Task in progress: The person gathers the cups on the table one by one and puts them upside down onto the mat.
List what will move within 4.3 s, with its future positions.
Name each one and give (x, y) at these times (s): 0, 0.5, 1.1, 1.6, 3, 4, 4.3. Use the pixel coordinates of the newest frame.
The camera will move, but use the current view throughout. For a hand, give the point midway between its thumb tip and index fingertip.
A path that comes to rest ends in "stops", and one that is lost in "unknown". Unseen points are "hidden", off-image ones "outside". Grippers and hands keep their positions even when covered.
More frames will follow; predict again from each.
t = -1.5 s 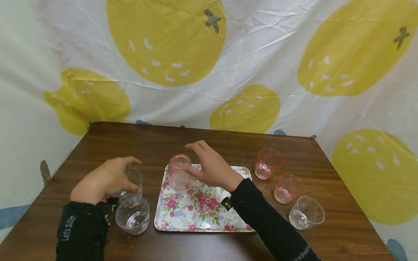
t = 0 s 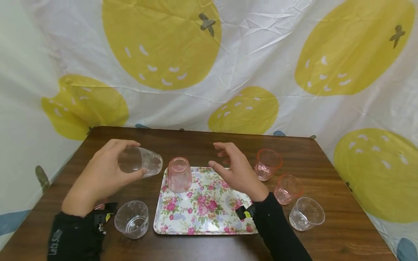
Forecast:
clear transparent cup: (142, 162) (162, 155) (185, 160) (193, 163) (203, 156) (205, 167) (205, 169)
left hand: (146, 156) (157, 150) (173, 154) (180, 156) (176, 151) (171, 150) (170, 149)
right hand: (209, 153) (203, 156) (204, 157) (204, 157) (213, 149) (203, 157) (203, 159)

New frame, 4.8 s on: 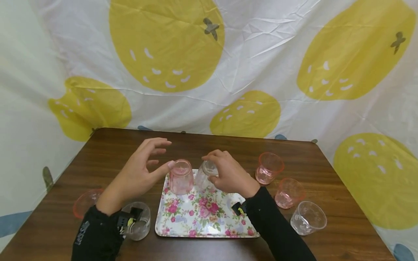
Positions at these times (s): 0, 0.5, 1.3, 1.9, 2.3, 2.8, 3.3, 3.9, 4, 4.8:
pink transparent cup: (269, 168) (269, 168) (269, 168) (269, 168) (269, 168) (266, 167) (266, 167) (265, 165) (265, 163) (259, 154)
right hand: (202, 165) (201, 166) (203, 164) (250, 147) (259, 151) (256, 155) (256, 156) (258, 154) (258, 154) (255, 148)

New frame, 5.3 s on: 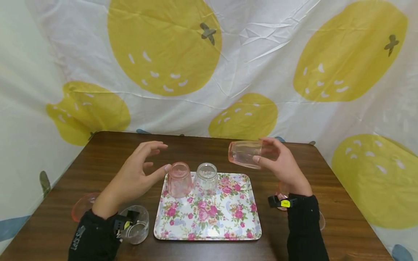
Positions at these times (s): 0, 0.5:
pink transparent cup: (246, 154) (234, 155)
right hand: (251, 147) (240, 148)

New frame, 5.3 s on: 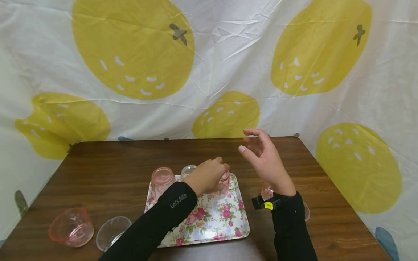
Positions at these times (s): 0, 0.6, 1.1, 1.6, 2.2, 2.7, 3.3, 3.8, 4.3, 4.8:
clear transparent cup: (115, 234) (115, 234) (115, 234) (115, 234) (115, 234) (119, 236) (130, 225) (150, 203) (169, 188) (188, 179)
left hand: (222, 175) (226, 168) (178, 159) (143, 189) (138, 221) (134, 227) (139, 215) (151, 195) (168, 179) (176, 171)
right hand: (237, 139) (235, 139) (235, 140) (235, 140) (237, 139) (237, 140) (233, 140) (224, 146) (219, 150) (206, 161)

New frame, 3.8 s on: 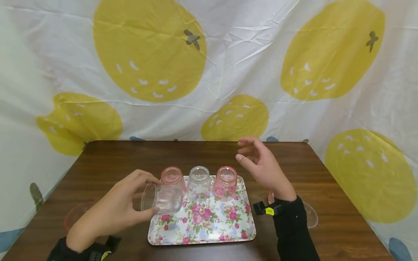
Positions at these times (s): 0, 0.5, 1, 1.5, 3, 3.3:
clear transparent cup: (161, 199) (180, 185) (198, 177) (201, 174) (200, 172) (196, 171)
left hand: (161, 192) (178, 177) (186, 170) (189, 169) (169, 152) (162, 149)
right hand: (233, 147) (228, 152) (215, 162) (210, 165) (210, 166) (205, 164)

